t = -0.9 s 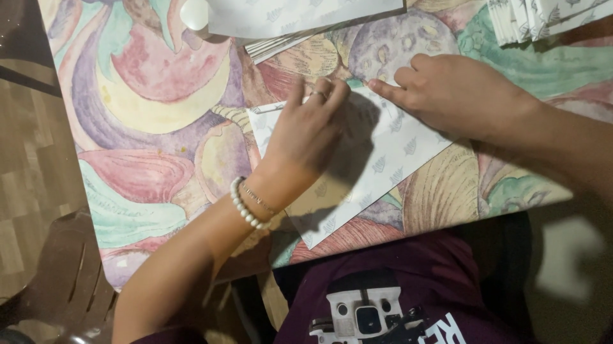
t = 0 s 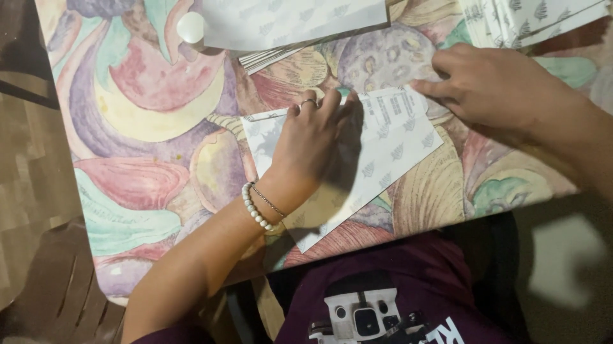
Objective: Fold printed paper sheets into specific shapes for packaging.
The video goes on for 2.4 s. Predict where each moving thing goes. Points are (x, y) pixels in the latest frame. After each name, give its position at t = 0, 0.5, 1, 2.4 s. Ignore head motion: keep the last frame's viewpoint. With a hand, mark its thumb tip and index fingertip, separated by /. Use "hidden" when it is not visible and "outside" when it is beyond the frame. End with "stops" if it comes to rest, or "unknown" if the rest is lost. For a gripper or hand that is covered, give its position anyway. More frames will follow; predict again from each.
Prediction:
folded white printed paper sheet with brown inner side: (345, 158) (336, 154) (333, 153) (317, 74)
left hand: (338, 126)/(348, 100) (293, 146)/(320, 98) (276, 136)/(302, 103) (268, 141)/(212, 90)
right hand: (450, 96)/(412, 81) (401, 106)/(347, 85) (455, 97)/(410, 80) (430, 48)/outside

